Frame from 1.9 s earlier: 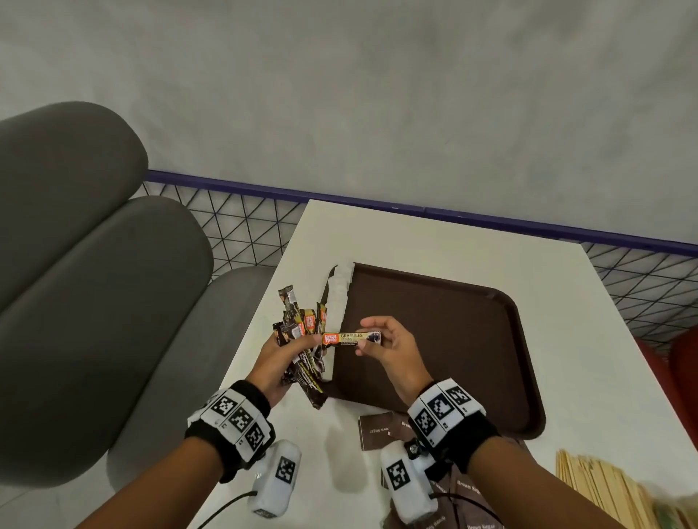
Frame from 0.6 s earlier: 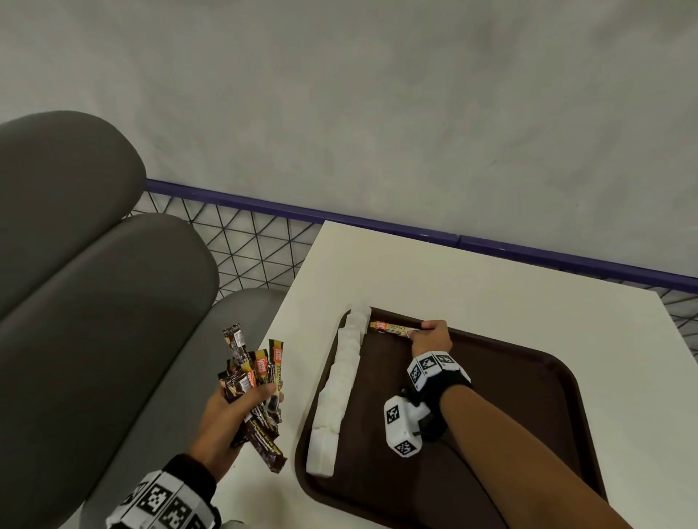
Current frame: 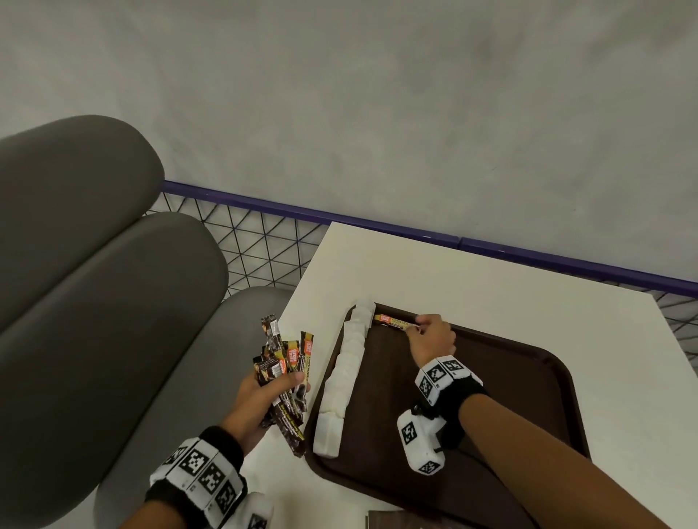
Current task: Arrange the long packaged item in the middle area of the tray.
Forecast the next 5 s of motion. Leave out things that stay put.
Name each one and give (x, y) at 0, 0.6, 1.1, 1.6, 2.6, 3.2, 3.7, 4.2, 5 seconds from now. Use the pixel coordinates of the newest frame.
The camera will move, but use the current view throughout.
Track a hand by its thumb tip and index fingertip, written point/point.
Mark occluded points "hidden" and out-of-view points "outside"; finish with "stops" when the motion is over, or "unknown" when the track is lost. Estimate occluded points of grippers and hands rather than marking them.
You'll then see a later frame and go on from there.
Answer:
bunch of coffee stick sachets: (284, 382) (308, 391) (318, 370) (316, 354) (298, 356) (300, 362) (293, 360) (290, 358) (305, 370)
yellow coffee stick sachet: hidden (348, 361) (357, 375) (401, 341) (394, 332) (404, 339) (394, 334) stops
left hand: (309, 376)/(302, 358) (328, 383)/(328, 367) (342, 366)/(339, 352) (336, 347)/(334, 340) (315, 350)/(314, 339) (318, 354)/(318, 341) (311, 352)/(310, 341) (308, 353)/(309, 342) (321, 352)/(323, 352)
right hand: (407, 324)/(413, 320) (343, 370)/(346, 371) (366, 376)/(359, 369) (415, 352)/(413, 348) (412, 340)/(423, 334) (418, 350)/(424, 343) (399, 352)/(397, 332) (394, 344)/(398, 324) (349, 343)/(352, 342)

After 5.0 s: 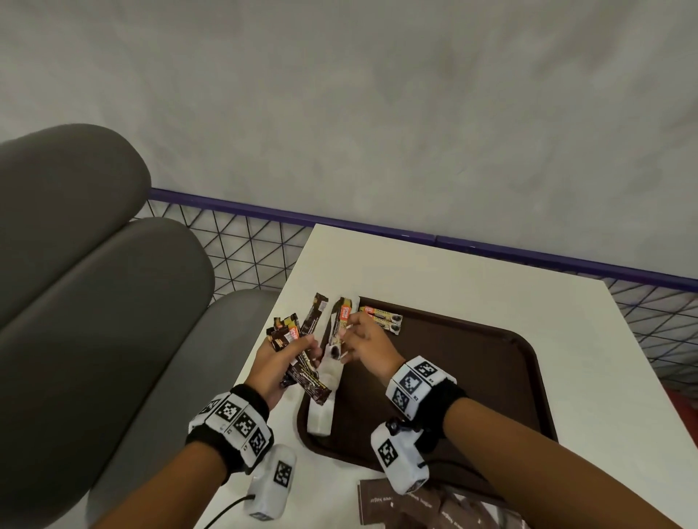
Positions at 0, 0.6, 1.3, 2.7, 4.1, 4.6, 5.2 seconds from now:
bunch of coffee stick sachets: (298, 353) (303, 354) (296, 347) (308, 363) (305, 360) (281, 357) (284, 355)
yellow coffee stick sachet: (341, 325) (341, 347) (383, 332) (375, 330) stops
yellow coffee stick sachet: hidden hidden hidden (333, 319) (353, 352) (372, 341) (370, 338)
left hand: (312, 337)/(314, 337) (320, 342)/(320, 338) (312, 338)/(309, 336) (325, 352)/(322, 346) (324, 347)/(319, 343) (298, 342)/(295, 342) (302, 340)/(301, 340)
right hand: (337, 328)/(340, 327) (348, 347)/(347, 343) (403, 338)/(402, 339) (330, 324)/(336, 327) (363, 362)/(362, 346) (381, 345)/(383, 330) (379, 341)/(378, 329)

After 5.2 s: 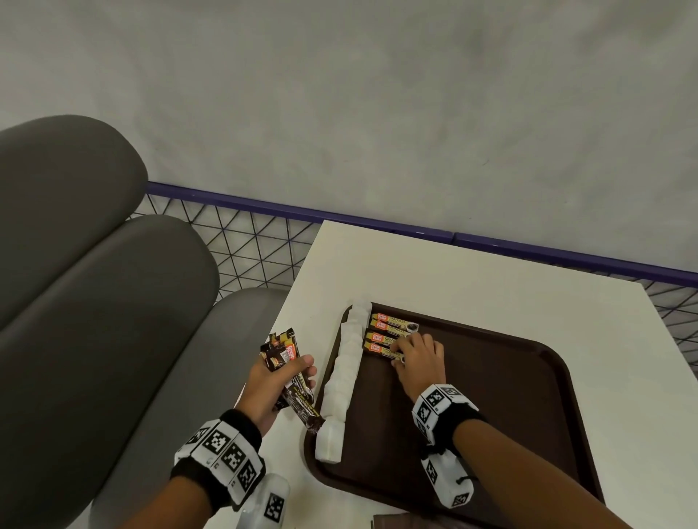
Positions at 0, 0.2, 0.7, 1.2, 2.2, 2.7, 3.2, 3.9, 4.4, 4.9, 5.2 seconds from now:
bunch of coffee stick sachets: (290, 374) (293, 374) (304, 370) (293, 380) (294, 376) (280, 380) (284, 384) (316, 393) (310, 394) (316, 392) (316, 388)
yellow coffee stick sachet: hidden hidden (319, 404) (363, 395) (395, 371) (386, 366) (384, 363) (388, 377) stops
yellow coffee stick sachet: hidden hidden hidden hidden hidden hidden hidden (344, 395) (361, 402) (379, 405) (390, 396)
left hand: (309, 358)/(308, 357) (312, 357)/(308, 355) (323, 361)/(310, 355) (317, 371)/(306, 363) (318, 368)/(308, 360) (302, 372)/(293, 358) (305, 376)/(298, 363) (335, 383)/(335, 368) (329, 384)/(326, 376) (342, 382)/(335, 374) (339, 377)/(332, 369)
right hand: (393, 355)/(392, 340) (384, 356)/(388, 340) (321, 415)/(338, 407) (368, 389)/(379, 382) (399, 375)/(402, 357) (389, 370)/(395, 353) (393, 374)/(397, 366) (343, 397)/(342, 378) (359, 393)/(360, 378) (373, 403)/(379, 385) (390, 396)/(391, 380)

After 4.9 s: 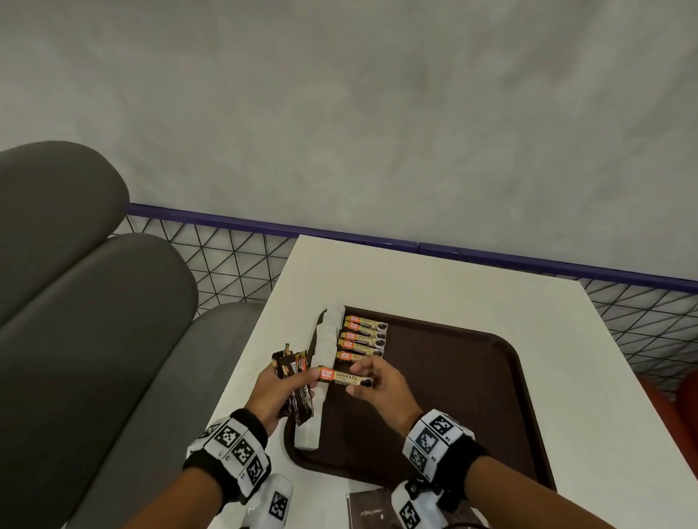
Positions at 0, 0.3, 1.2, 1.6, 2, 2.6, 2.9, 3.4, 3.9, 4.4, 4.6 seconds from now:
bunch of coffee stick sachets: (293, 383) (294, 380) (273, 378) (284, 378) (288, 373) (272, 372) (285, 377) (275, 380) (263, 382) (278, 380) (288, 382)
yellow coffee stick sachet: (346, 377) (357, 372) (354, 361) (352, 362) (347, 369) stops
yellow coffee stick sachet: hidden hidden hidden hidden (301, 362) (328, 371) (331, 375) (367, 382) (355, 382) (343, 377) hidden
left hand: (317, 371)/(310, 366) (314, 368)/(308, 363) (288, 367)/(292, 362) (297, 371)/(296, 362) (302, 363)/(301, 355) (294, 358)/(287, 350) (307, 364)/(301, 354) (291, 363)/(287, 356) (280, 364)/(277, 359) (294, 362)/(295, 361) (304, 363)/(305, 371)
right hand: (345, 389)/(350, 371) (361, 384)/(362, 369) (362, 367)/(365, 357) (352, 364)/(353, 359) (305, 378)/(308, 377) (347, 369)/(337, 364) (344, 375)/(339, 365) (372, 386)/(376, 373) (358, 385)/(363, 373) (330, 382)/(335, 380) (296, 407)/(306, 390)

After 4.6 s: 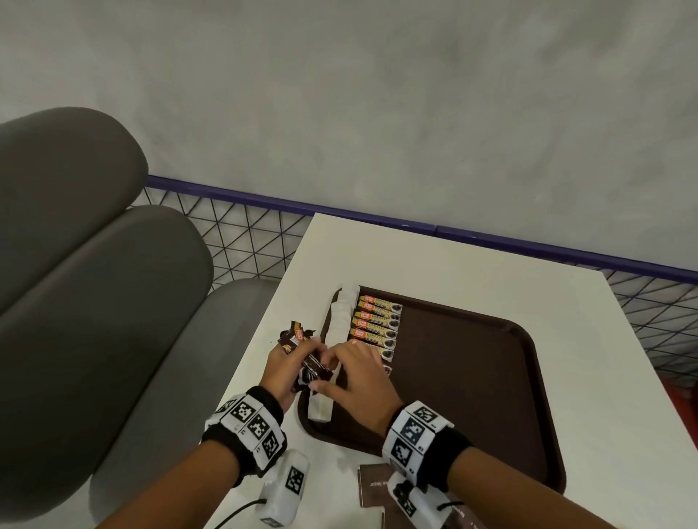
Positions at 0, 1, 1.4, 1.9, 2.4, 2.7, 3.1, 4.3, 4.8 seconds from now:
bunch of coffee stick sachets: (304, 356) (302, 358) (316, 356) (289, 356) (284, 355) (291, 358) (309, 359) (307, 356) (281, 363)
yellow coffee stick sachet: (314, 363) (357, 360) (367, 356) (370, 378) (366, 370) (365, 371) hidden (360, 372) (360, 372)
yellow coffee stick sachet: hidden hidden hidden hidden hidden hidden hidden (361, 359) (371, 389)
left hand: (320, 338)/(321, 346) (332, 349)/(328, 344) (342, 348)/(333, 338) (301, 336)/(306, 339) (297, 333)/(300, 339) (307, 350)/(310, 347) (322, 351)/(325, 344) (332, 350)/(328, 340) (299, 344)/(296, 350)
right hand: (312, 380)/(321, 364) (377, 352)/(367, 350) (367, 360)/(366, 343) (375, 380)/(376, 368) (372, 376)/(374, 364) (367, 377)/(371, 365) (340, 363)/(342, 358) (370, 366)/(371, 349) (376, 393)/(377, 377)

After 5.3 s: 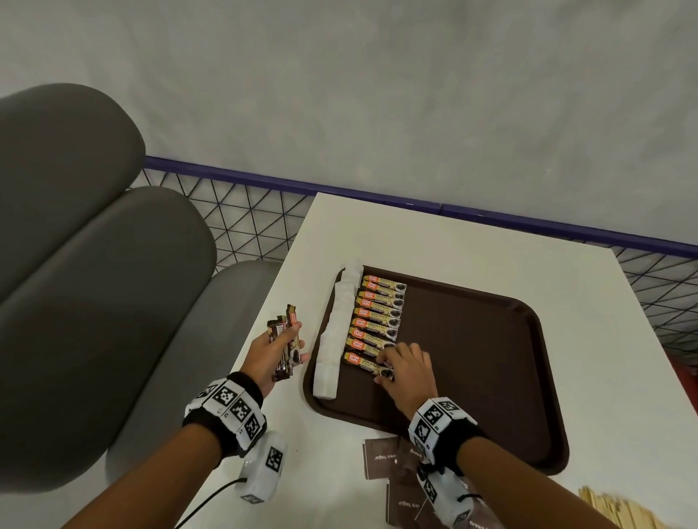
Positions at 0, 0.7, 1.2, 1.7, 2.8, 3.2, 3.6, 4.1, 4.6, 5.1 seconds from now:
bunch of coffee stick sachets: (285, 342) (312, 342) (305, 352) (317, 349) (282, 361) (296, 359) (320, 352) (310, 352) (316, 364) (297, 353)
yellow coffee stick sachet: hidden (328, 338) (340, 341) (364, 346) (366, 376) (364, 375) (365, 378) stops
yellow coffee stick sachet: hidden hidden hidden hidden hidden hidden (330, 346) (351, 347) (365, 358) (364, 393)
left hand: (299, 325)/(301, 322) (326, 336)/(326, 331) (331, 332)/(332, 328) (342, 332)/(341, 331) (298, 348)/(299, 342) (308, 338)/(316, 336) (333, 336)/(341, 328) (331, 330)/(337, 321) (339, 347)/(344, 344) (290, 322)/(312, 332)
right hand: (374, 371)/(376, 354) (359, 346)/(362, 341) (365, 354)/(358, 344) (365, 352)/(368, 334) (373, 381)/(375, 367) (359, 383)/(366, 369) (330, 363)/(337, 355) (375, 352)/(363, 347) (368, 365)/(368, 349) (367, 409)/(371, 395)

